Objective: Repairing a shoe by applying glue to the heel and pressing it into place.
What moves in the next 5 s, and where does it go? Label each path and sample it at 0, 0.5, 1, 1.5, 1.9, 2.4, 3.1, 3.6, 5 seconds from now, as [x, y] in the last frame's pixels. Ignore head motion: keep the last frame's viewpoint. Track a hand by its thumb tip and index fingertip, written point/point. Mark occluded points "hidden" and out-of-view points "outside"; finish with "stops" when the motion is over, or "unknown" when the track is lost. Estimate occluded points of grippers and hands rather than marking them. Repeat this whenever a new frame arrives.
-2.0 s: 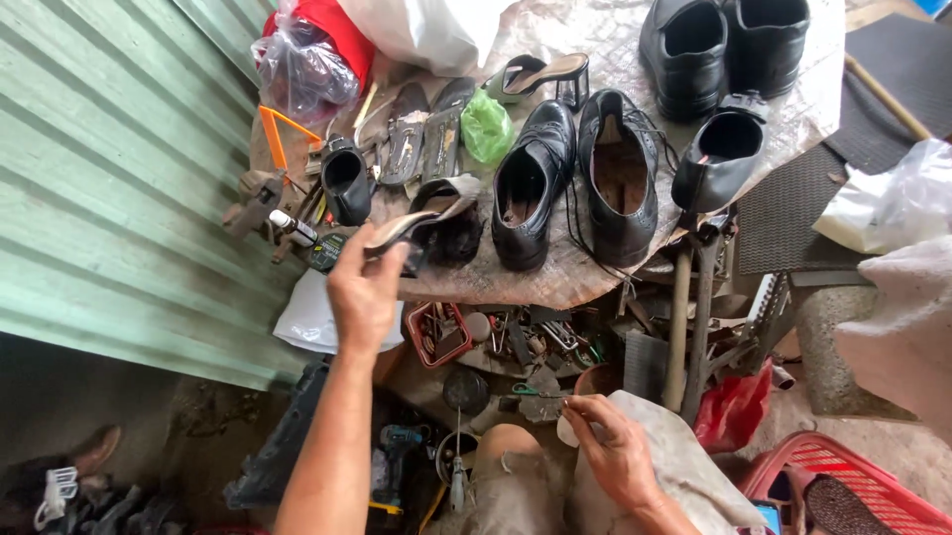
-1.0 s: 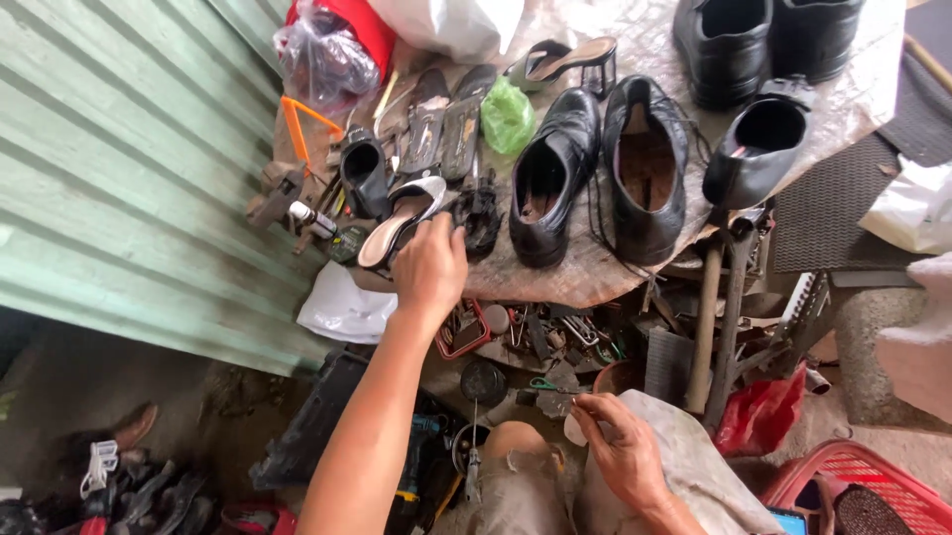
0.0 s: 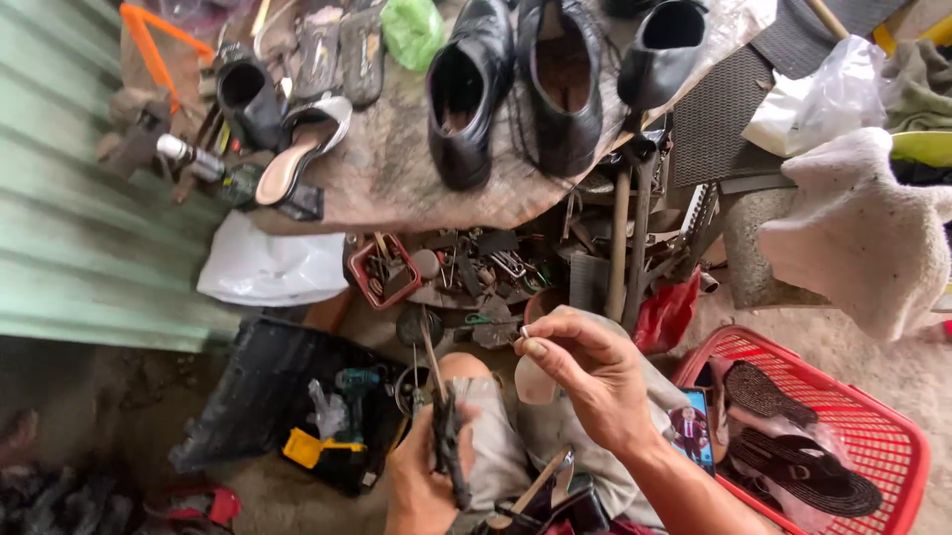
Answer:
black patent slingback shoe with block heel: [538, 498] [538, 498] [538, 498] [538, 498] [538, 498] [538, 498] [534, 515] [522, 515] [570, 508]
small white glue bottle: [534, 379] [514, 422] [515, 394] [549, 395] [555, 388] [499, 424] [420, 530] [341, 477] outside
large scissors with black wrapped handles: [445, 424] [482, 446] [483, 429] [425, 382] [383, 165] hidden hidden [390, 188] [390, 188]
left hand: [472, 432]/[466, 415] [496, 478]/[481, 420] [503, 458]/[501, 443] [452, 403]/[448, 390] [382, 203]/[367, 199] [511, 469]/[491, 394] outside/[423, 512] [346, 491]/[365, 455] outside
right hand: [531, 347]/[529, 338] [502, 389]/[498, 383] [503, 371]/[494, 360] [532, 352]/[523, 336] [544, 362]/[537, 357] [521, 395]/[527, 386] outside/[567, 471] outside/[589, 458] outside/[577, 468]

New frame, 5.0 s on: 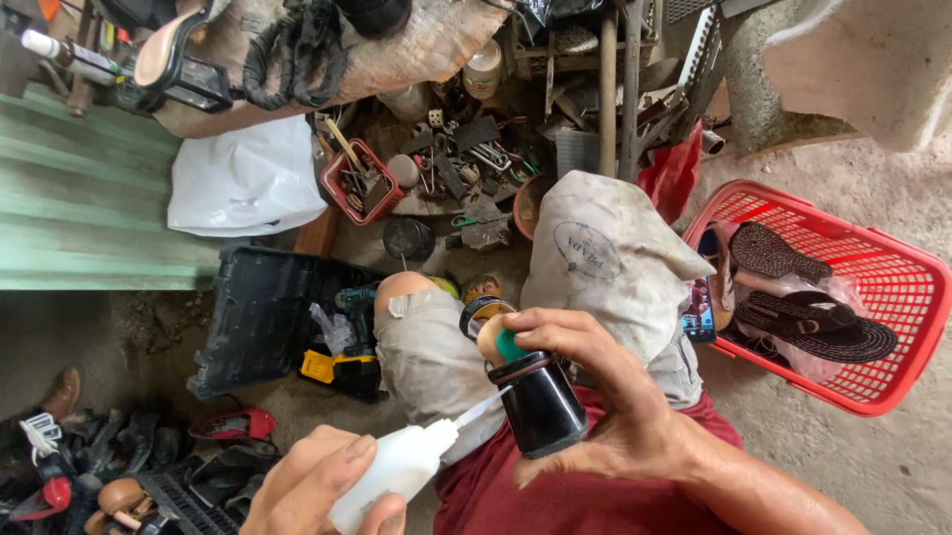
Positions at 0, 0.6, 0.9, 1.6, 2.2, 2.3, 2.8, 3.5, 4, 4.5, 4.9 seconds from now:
black patent slingback shoe with block heel: [524, 379] [527, 384] [531, 381] [535, 373] [539, 368] [540, 368] [539, 362] stops
small white glue bottle: [394, 471] [410, 463] [418, 457] [431, 444] [442, 441] [444, 440] [445, 432] [452, 424] [437, 424] [413, 434] [428, 414]
left hand: [393, 491]/[362, 451] [409, 470]/[388, 425] [415, 462]/[393, 416] [426, 448]/[411, 406] [439, 442]/[420, 399] [440, 440]/[421, 397] [440, 436]/[425, 394] [448, 429]/[434, 388] [433, 425]/[421, 388] [411, 443]/[387, 406] [425, 423]/[411, 387]
right hand: [530, 487]/[526, 337] [523, 471]/[525, 344] [524, 468]/[529, 340] [524, 464]/[534, 327] [531, 456]/[543, 326] [531, 455]/[544, 325] [533, 446]/[547, 321] [537, 451]/[547, 312] [559, 456]/[545, 308] [580, 444]/[544, 301] [586, 440]/[545, 294]

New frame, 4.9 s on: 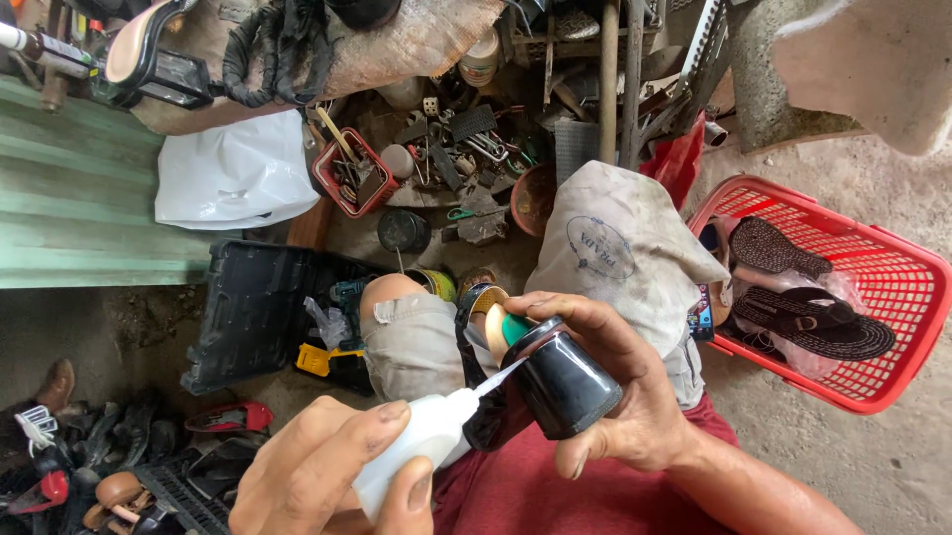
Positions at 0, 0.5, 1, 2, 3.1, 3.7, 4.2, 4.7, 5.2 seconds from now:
black patent slingback shoe with block heel: [528, 374] [523, 374] [503, 360] [519, 347] [441, 333] [438, 357] [458, 321] [466, 315] [479, 295]
small white glue bottle: [414, 443] [423, 428] [344, 448] [385, 390] [350, 373] [348, 352] [332, 337] [293, 395] [341, 391]
left hand: [410, 453]/[395, 414] [421, 444]/[389, 408] [332, 471]/[312, 419] [391, 414]/[363, 367] [414, 363]/[381, 305] [407, 342]/[380, 293] [341, 361]/[335, 309] [265, 414]/[311, 366] [357, 416]/[327, 364]
right hand: [579, 470]/[538, 307] [623, 387]/[530, 282] [495, 441]/[499, 312] [502, 403]/[511, 305] [496, 352]/[501, 242] [466, 384]/[430, 339] [482, 342]/[440, 301] [491, 330]/[452, 288] [485, 337]/[471, 278]

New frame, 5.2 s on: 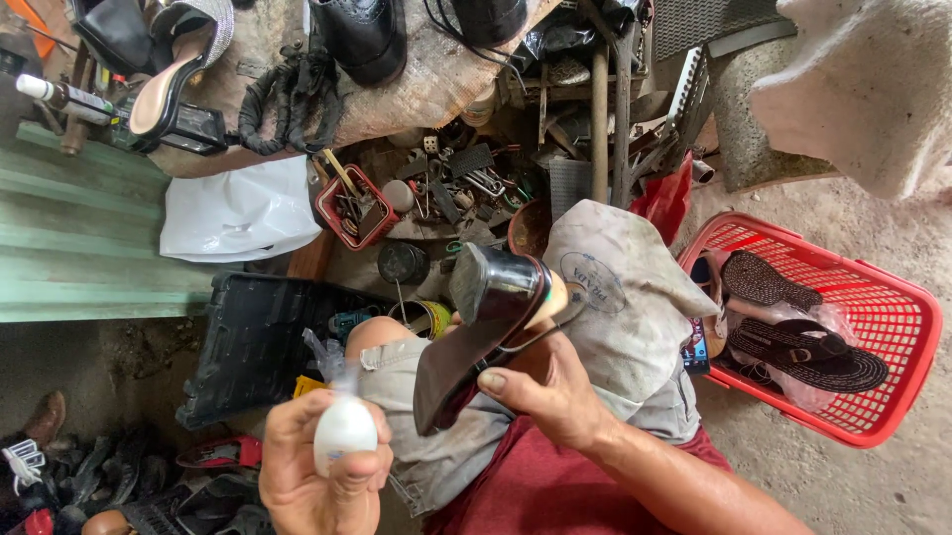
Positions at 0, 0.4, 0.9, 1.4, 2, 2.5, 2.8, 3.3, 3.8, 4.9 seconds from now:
black patent slingback shoe with block heel: [479, 334] [485, 324] [486, 324] [487, 319] [512, 392] [507, 400] [506, 396] [505, 393] [549, 386] [576, 390]
small white glue bottle: [345, 431] [406, 423] [466, 403] [460, 401] [390, 432] [422, 404] [435, 386] [436, 379] [419, 411] [455, 394]
left hand: [361, 457]/[331, 404] [427, 439]/[374, 407] [477, 406]/[445, 380] [471, 400]/[441, 374] [397, 437]/[366, 417] [433, 405]/[404, 381] [447, 388]/[421, 365] [449, 377]/[426, 356] [431, 410]/[408, 386] [467, 396]/[448, 366]
right hand: [485, 376]/[471, 317] [476, 381]/[483, 319] [477, 387]/[486, 321] [485, 379]/[485, 315] [541, 345]/[469, 371] [543, 357]/[469, 374] [540, 359]/[473, 378] [541, 357]/[477, 373] [575, 341]/[484, 371] [601, 348]/[508, 379]

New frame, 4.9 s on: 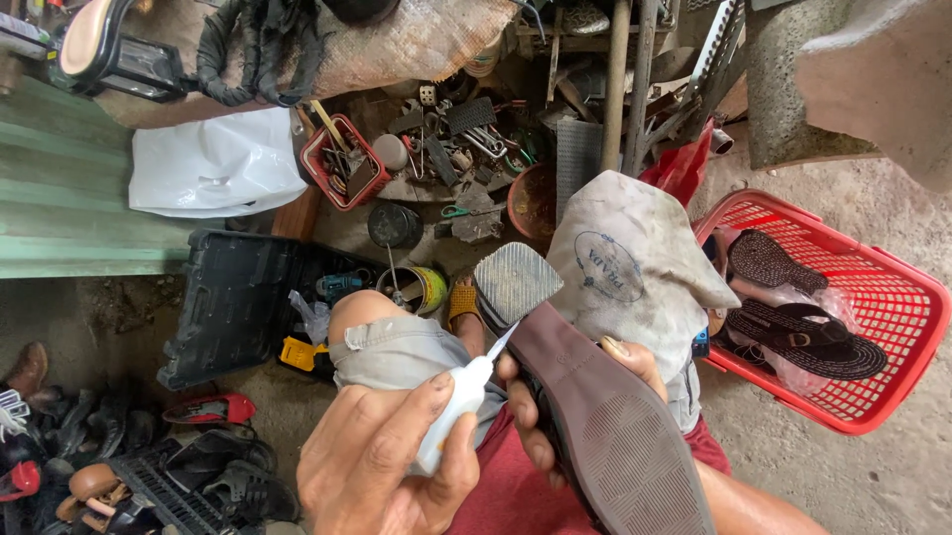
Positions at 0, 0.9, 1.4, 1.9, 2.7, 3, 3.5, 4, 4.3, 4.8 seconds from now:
black patent slingback shoe with block heel: [580, 389] [604, 404] [580, 409] [587, 411] [624, 415] [591, 390] [562, 346] [507, 293] [427, 299] [325, 394]
small white glue bottle: [451, 412] [466, 416] [522, 399] [544, 387] [423, 383] [346, 251] outside outside stops
left hand: [464, 412]/[443, 379] [461, 432]/[443, 400] [517, 419]/[501, 386] [535, 405]/[525, 371] [422, 404]/[404, 367] [351, 276]/[327, 249] outside [204, 93]/[233, 96] [255, 419]/[321, 332] [200, 469]/[197, 399]
right hand: [612, 346]/[506, 373] [654, 388]/[551, 381] [631, 410]/[548, 407] [638, 404]/[543, 396] [668, 383]/[563, 392] [641, 385]/[552, 370] [595, 359]/[546, 338] [559, 308]/[492, 284] [439, 322]/[413, 265] [417, 440]/[396, 296]

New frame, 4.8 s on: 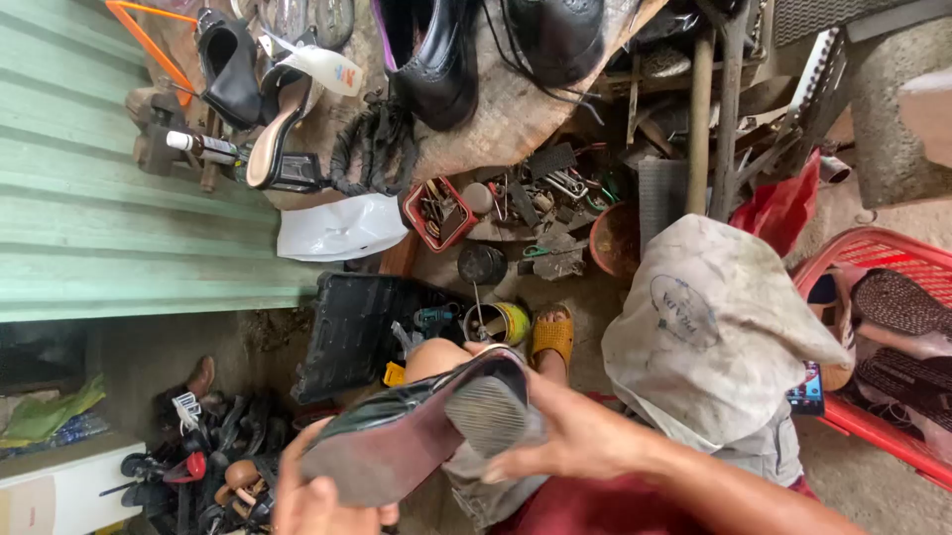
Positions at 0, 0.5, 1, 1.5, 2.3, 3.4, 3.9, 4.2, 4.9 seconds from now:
black patent slingback shoe with block heel: [416, 428] [411, 482] [454, 487] [448, 487] [443, 387] [468, 349] [478, 377] [480, 375] [486, 370]
left hand: [327, 478]/[325, 421] outside/[317, 510] outside/[351, 534] outside/[336, 529] [455, 474]/[447, 455] [439, 455]/[396, 369] [460, 400]/[442, 313] [479, 398]/[443, 327] [487, 383]/[444, 332]
right hand: [487, 476]/[474, 348] [560, 507]/[541, 368] [553, 513]/[544, 397] [546, 509]/[538, 412] [571, 422]/[535, 388] [588, 413]/[543, 398] [588, 411]/[559, 433] [553, 444]/[552, 374] [545, 428]/[546, 359]

